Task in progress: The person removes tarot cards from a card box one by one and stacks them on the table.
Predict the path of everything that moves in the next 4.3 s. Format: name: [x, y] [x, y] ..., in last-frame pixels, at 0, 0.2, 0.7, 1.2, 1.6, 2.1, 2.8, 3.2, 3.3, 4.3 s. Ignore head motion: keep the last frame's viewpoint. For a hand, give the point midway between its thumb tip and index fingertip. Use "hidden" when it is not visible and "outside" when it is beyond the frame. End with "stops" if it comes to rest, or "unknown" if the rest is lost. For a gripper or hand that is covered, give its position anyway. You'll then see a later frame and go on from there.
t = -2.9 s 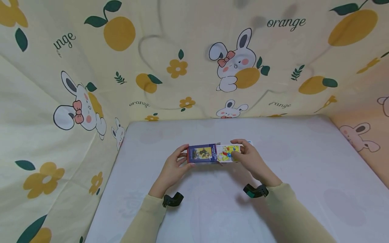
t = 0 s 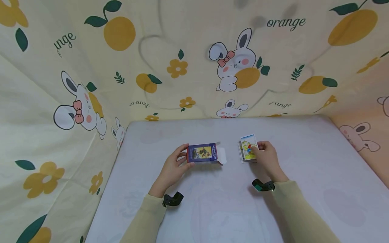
right hand: [257, 146] [256, 147] [256, 150] [257, 152] [260, 153] [262, 153] [235, 148] [224, 152] [223, 152] [222, 157]

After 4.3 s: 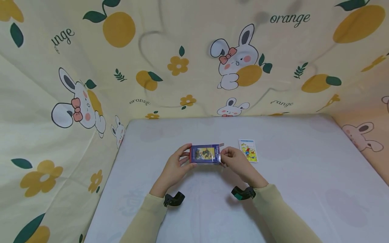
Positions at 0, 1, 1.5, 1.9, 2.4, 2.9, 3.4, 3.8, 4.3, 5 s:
yellow tarot card with red-robed figure: hidden [223, 152] [227, 149] [229, 151] [231, 158] [236, 157] [250, 148] [250, 146] [247, 148] [247, 149]
right hand: [223, 156] [230, 151] [238, 147] [239, 147] [237, 156] [245, 153] [259, 146] [261, 146] [258, 148] [259, 150]

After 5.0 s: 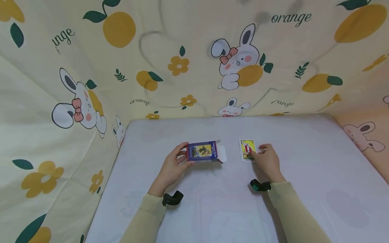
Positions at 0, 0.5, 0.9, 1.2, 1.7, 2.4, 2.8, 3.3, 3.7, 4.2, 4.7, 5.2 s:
white, blue and orange tarot card: hidden hidden hidden hidden hidden [223, 151] [225, 154] [227, 154] [230, 155] [231, 156] [232, 158] [234, 160]
right hand: [259, 150] [251, 143] [230, 147] [224, 150] [223, 153] [224, 152] [229, 150] [234, 147] [236, 149] [238, 150] [237, 152] [240, 158]

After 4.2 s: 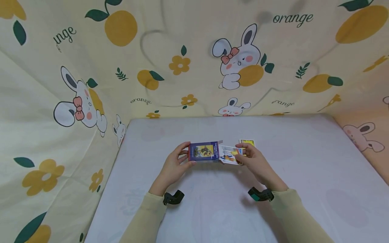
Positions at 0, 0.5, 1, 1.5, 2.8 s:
white, blue and orange tarot card: [232, 155] [232, 157] [234, 160] [248, 152] [248, 150]
right hand: [238, 150] [238, 152] [240, 158] [255, 152] [259, 150]

